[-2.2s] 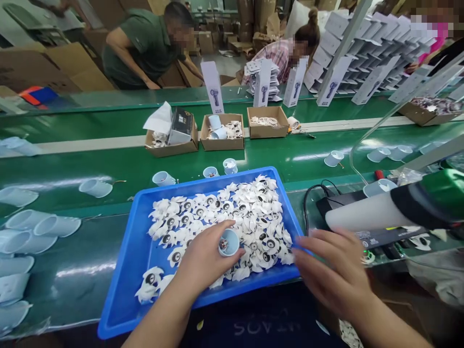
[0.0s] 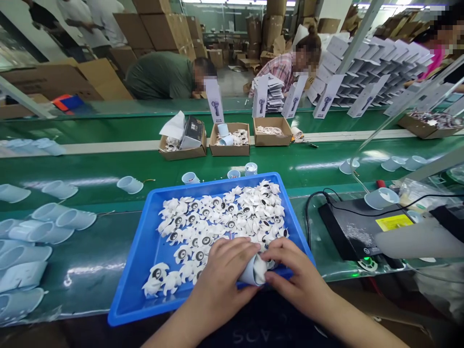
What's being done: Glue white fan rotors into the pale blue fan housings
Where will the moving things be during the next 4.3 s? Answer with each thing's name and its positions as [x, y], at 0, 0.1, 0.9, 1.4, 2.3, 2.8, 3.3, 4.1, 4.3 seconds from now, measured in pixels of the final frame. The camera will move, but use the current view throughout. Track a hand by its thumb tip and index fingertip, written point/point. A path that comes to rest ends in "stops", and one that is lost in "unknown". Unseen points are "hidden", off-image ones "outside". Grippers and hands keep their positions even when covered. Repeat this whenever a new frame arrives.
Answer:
white glue dispenser with green lid: [428, 238] [428, 238] [428, 238] [428, 238] [357, 213] [346, 217] [433, 264] stops
pale blue fan housing: [252, 270] [258, 266] [272, 235] [255, 205] [236, 169] stops
pale blue fan housing: [233, 174] [233, 174] [233, 174] [233, 174] [282, 287] [284, 300] [215, 244] [222, 262] [231, 266]
white fan rotor: [262, 268] [264, 261] [274, 236] [257, 204] [236, 166] stops
left hand: [255, 277]/[263, 250] [253, 270]/[263, 249] [259, 259]/[266, 224] [241, 167]/[239, 162] [291, 308]/[285, 257] [300, 326]/[297, 283] [223, 250]/[219, 228] [223, 277]/[227, 241] [233, 284]/[238, 248]
right hand: [264, 272]/[259, 260] [260, 266]/[254, 263] [294, 281]/[286, 254] unknown

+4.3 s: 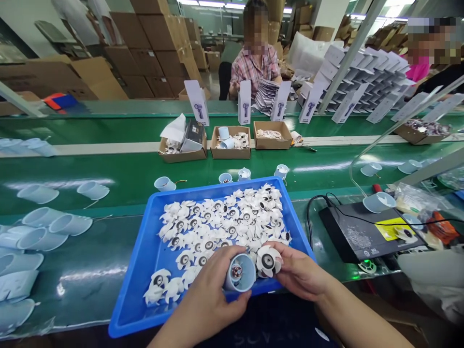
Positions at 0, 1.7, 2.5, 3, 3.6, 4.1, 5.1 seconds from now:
white glue dispenser with green lid: [439, 271] [454, 250] [377, 221] [423, 256] [423, 256] [423, 256] [439, 230]
pale blue fan housing: [241, 273] [227, 171] stops
pale blue fan housing: [225, 179] [258, 242] [295, 297] [209, 241] [199, 259] [240, 279] [225, 173]
white fan rotor: [268, 261] [227, 168] stops
white fan rotor: hidden hidden hidden hidden [259, 224] [265, 262] [226, 171]
left hand: [240, 290]/[245, 254] [247, 254]/[249, 227] [292, 307]/[295, 288] [213, 247]/[209, 234] [213, 265]/[212, 240] [241, 290]/[251, 253] [225, 173]/[220, 166]
right hand: [278, 263]/[264, 252] outside/[408, 212] [403, 252]/[330, 227] unknown

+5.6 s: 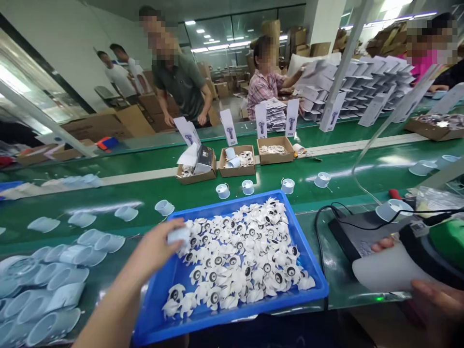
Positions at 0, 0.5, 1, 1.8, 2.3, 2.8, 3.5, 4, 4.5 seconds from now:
white glue dispenser with green lid: [411, 248] [384, 256] [326, 257] [360, 229] [337, 233] stops
pale blue fan housing: [178, 239] [191, 269] [270, 307] [234, 278] [220, 267] [229, 279] [238, 293] [233, 295] [240, 296]
white fan rotor: hidden hidden hidden hidden hidden [269, 276] [264, 278] [260, 281] [264, 279]
left hand: [185, 238]/[187, 224] [194, 275]/[192, 257] [273, 322]/[278, 276] [246, 293]/[242, 254] [231, 271]/[225, 252] [231, 293]/[233, 261] [248, 314]/[249, 273] [244, 314]/[245, 274] [250, 317]/[251, 276]

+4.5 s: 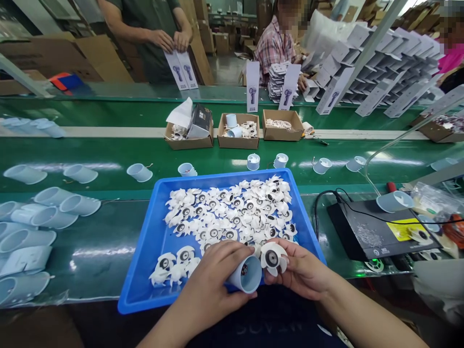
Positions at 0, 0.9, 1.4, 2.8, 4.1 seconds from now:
pale blue fan housing: [246, 274] [247, 268] [244, 265] [248, 261] [257, 254]
white fan rotor: [273, 258] [252, 264] [247, 265] hidden hidden
left hand: [250, 291]/[255, 253] [253, 270]/[257, 250] [248, 267]/[249, 246] [252, 266]/[261, 240] [250, 258]/[266, 238]
right hand: [284, 259]/[268, 250] [252, 270]/[247, 265] [246, 273]/[240, 265] [246, 257]/[250, 259] [251, 238]/[259, 254]

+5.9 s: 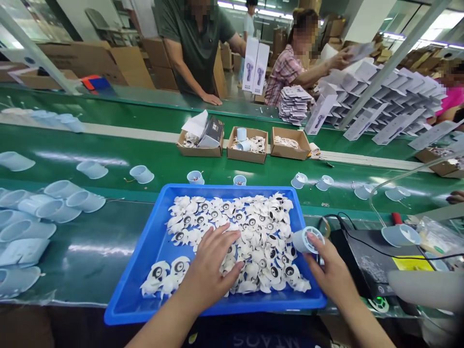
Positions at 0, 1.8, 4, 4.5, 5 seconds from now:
pale blue fan housing: [307, 241] [392, 281] hidden [227, 261] [285, 316]
left hand: [237, 259]/[240, 235] [239, 260]/[243, 244] unknown
right hand: [312, 250]/[308, 233] [376, 274]/[355, 255] unknown

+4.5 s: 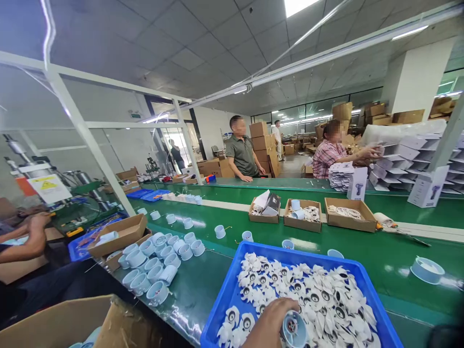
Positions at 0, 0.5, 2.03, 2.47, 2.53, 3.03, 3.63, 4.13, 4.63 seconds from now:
pale blue fan housing: [294, 329] outside [293, 327] [294, 333] [295, 332] [296, 337] [297, 339] [293, 343] outside
white fan rotor: hidden hidden hidden hidden hidden hidden [357, 346] outside outside
left hand: outside/[299, 306] outside [304, 342]/[300, 311] outside/[302, 315] outside/[302, 316] outside/[304, 319] outside/[305, 320] outside/[298, 319] outside

